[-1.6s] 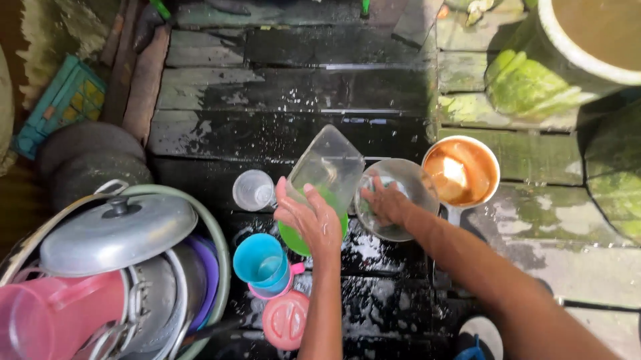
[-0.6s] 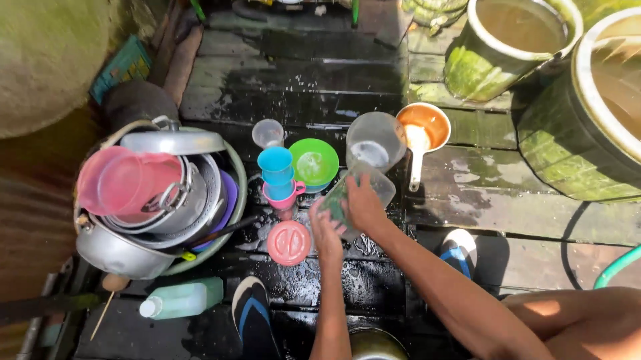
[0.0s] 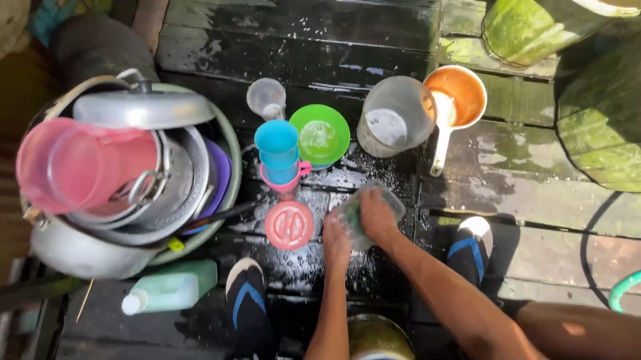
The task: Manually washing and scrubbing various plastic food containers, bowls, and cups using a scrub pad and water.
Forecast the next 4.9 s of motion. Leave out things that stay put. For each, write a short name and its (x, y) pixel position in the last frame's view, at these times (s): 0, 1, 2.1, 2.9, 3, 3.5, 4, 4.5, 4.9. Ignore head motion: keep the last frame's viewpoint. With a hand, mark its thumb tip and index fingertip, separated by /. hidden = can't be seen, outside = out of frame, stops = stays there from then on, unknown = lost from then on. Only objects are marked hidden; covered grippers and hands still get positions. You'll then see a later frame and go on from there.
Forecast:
clear rectangular plastic container: (368, 215) (370, 204) (360, 195) (359, 196) (360, 194) (365, 195) (368, 199) (369, 192) (370, 191)
green scrub pad: (356, 214) (362, 196) (344, 186) (351, 201) (351, 186) (347, 191) (355, 195) (349, 183) (354, 192)
left hand: (332, 219)/(336, 206) (333, 210)/(339, 204) (339, 195)/(341, 201) (337, 188)/(337, 183) (340, 191)/(338, 182) (339, 194)/(341, 182) (339, 200)/(340, 187) (345, 199)/(348, 193) (338, 194)/(341, 188)
right hand: (366, 213)/(365, 196) (372, 198)/(369, 187) (350, 195)/(346, 186) (354, 210)/(346, 212) (352, 194)/(344, 193) (350, 194)/(347, 192) (365, 190)/(365, 198) (354, 186)/(354, 180) (363, 194)/(364, 190)

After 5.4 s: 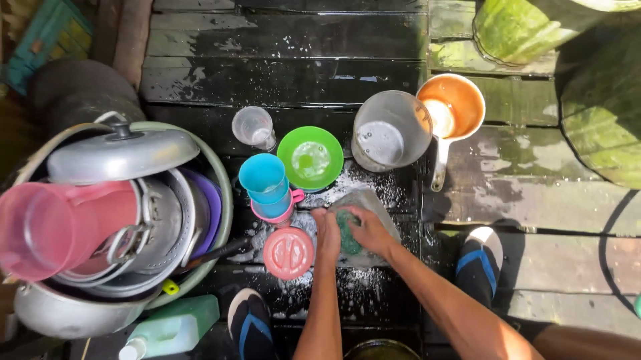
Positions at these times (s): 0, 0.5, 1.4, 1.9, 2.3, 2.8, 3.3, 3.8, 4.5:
clear rectangular plastic container: (363, 226) (367, 229) (369, 242) (370, 240) (378, 222) (367, 214) (359, 203) (366, 207) (368, 216)
green scrub pad: (347, 231) (337, 220) (352, 241) (352, 244) (350, 230) (355, 212) (347, 215) (349, 208) (357, 224)
left hand: (334, 216)/(334, 212) (320, 225)/(322, 216) (336, 245)/(331, 242) (337, 221)/(338, 211) (340, 232)/(342, 219) (334, 216)/(338, 215) (332, 214)/(345, 224) (330, 201)/(335, 198) (333, 213)/(335, 212)
right hand: (345, 227)/(334, 212) (338, 235)/(339, 236) (360, 255)/(352, 239) (349, 236)/(346, 236) (347, 216)/(344, 218) (358, 211)/(360, 201) (339, 213)/(341, 211) (354, 217)/(353, 206) (356, 226)/(350, 221)

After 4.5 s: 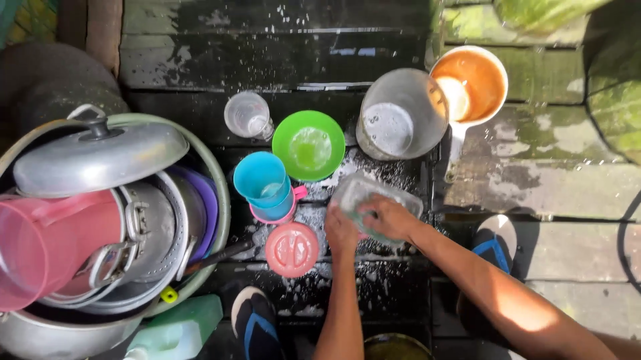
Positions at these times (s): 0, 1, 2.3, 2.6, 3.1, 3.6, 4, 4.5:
clear rectangular plastic container: (377, 209) (374, 211) (378, 215) (388, 210) (388, 214) (381, 219) (395, 247) (374, 215)
green scrub pad: (364, 216) (350, 203) (386, 180) (382, 199) (386, 192) (413, 188) (403, 193) (411, 235)
left hand: (339, 207)/(340, 205) (338, 223)/(332, 189) (347, 207)/(349, 211) (356, 210)/(361, 206) (356, 211)/(360, 208) (358, 229)/(353, 206) (356, 254)/(365, 217) (349, 244)/(321, 210)
right hand: (363, 218)/(356, 213) (356, 204)/(349, 190) (393, 190)/(393, 183) (393, 211)/(385, 201) (386, 210)/(381, 200) (418, 181)/(424, 166) (397, 193)/(391, 175) (434, 196)/(415, 182)

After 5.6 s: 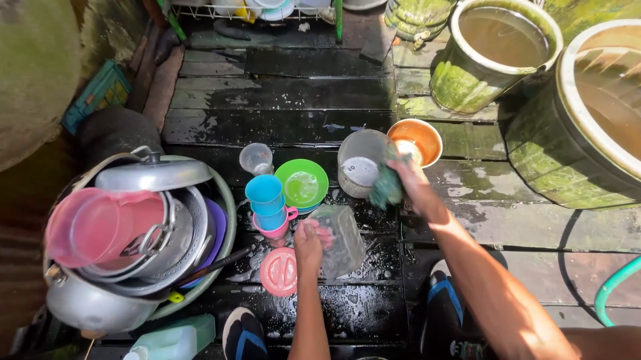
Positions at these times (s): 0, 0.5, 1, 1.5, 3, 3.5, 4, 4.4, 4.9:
clear rectangular plastic container: (335, 241) (341, 243) (351, 253) (344, 257) (354, 221) (354, 229) (350, 226) (355, 241) (354, 242)
green scrub pad: (388, 184) (355, 179) (340, 212) (346, 194) (347, 247) (358, 234) (338, 245) (333, 257) (338, 258)
left hand: (308, 225)/(317, 227) (307, 229)/(319, 233) (319, 212)/(333, 226) (308, 227)/(322, 244) (333, 249)/(321, 224) (332, 242)/(334, 233) (326, 241)/(334, 237) (321, 245)/(330, 240) (321, 250)/(331, 243)
right hand: (387, 161)/(390, 155) (361, 191)/(352, 180) (334, 220)/(338, 221) (346, 181)/(347, 179) (345, 246)/(352, 238) (364, 241)/(363, 230) (337, 245)/(336, 247) (329, 258)/(332, 254) (336, 249)/(340, 250)

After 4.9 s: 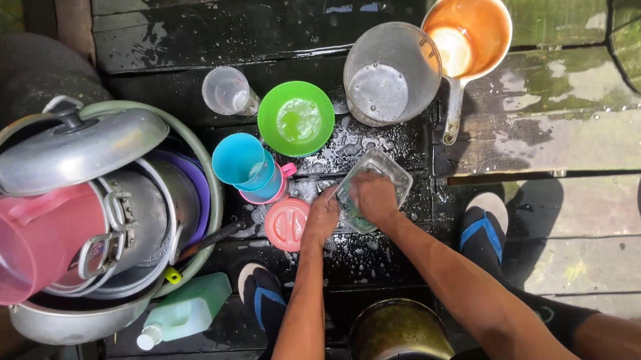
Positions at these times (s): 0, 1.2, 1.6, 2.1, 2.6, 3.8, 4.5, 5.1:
clear rectangular plastic container: (374, 189) (371, 206) (376, 203) (377, 202) (380, 208) (366, 187) (377, 171) (374, 201)
green scrub pad: (354, 200) (344, 210) (348, 219) (353, 213) (363, 209) (392, 193) (397, 226) (414, 193)
left hand: (333, 203)/(345, 191) (332, 197)/(336, 214) (337, 199)/(341, 218) (338, 200)/(342, 208) (346, 199)/(348, 205) (346, 203)/(343, 179) (312, 175)/(340, 173) (355, 182)/(359, 162)
right hand: (352, 191)/(356, 190) (346, 210)/(348, 209) (336, 198)/(346, 205) (343, 206)/(349, 207) (363, 219)/(372, 226) (391, 158)/(389, 167) (403, 209)/(423, 183) (398, 186)/(410, 151)

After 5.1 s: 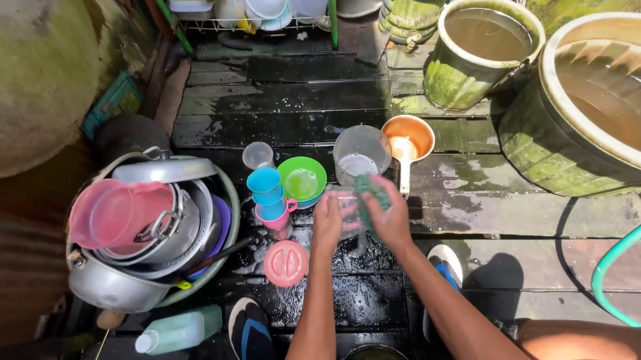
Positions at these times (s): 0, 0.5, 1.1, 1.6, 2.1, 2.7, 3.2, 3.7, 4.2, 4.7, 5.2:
clear rectangular plastic container: (348, 210) (335, 226) (355, 215) (348, 236) (339, 222) (337, 235) (342, 244) (341, 220) (341, 224) (353, 231) (353, 208)
green scrub pad: (371, 200) (358, 206) (374, 207) (356, 240) (352, 234) (353, 217) (373, 210) (350, 205) (355, 201) (358, 203) (386, 205)
left hand: (335, 191)/(339, 188) (341, 210)/(346, 211) (350, 235)/(358, 228) (349, 238)/(358, 232) (340, 235)/(341, 217) (338, 227)/(339, 215) (338, 227)/(350, 223) (347, 225)/(355, 202) (346, 214)/(342, 201) (354, 211)/(360, 230) (331, 225)/(337, 214)
right hand: (360, 193)/(367, 176) (352, 191)/(361, 196) (370, 188)/(371, 183) (352, 224)/(356, 221) (350, 212)/(354, 219) (350, 196)/(352, 200) (353, 189)/(347, 182) (337, 199)/(337, 192) (342, 191)/(355, 201) (340, 192)/(344, 195) (379, 179)/(371, 177)

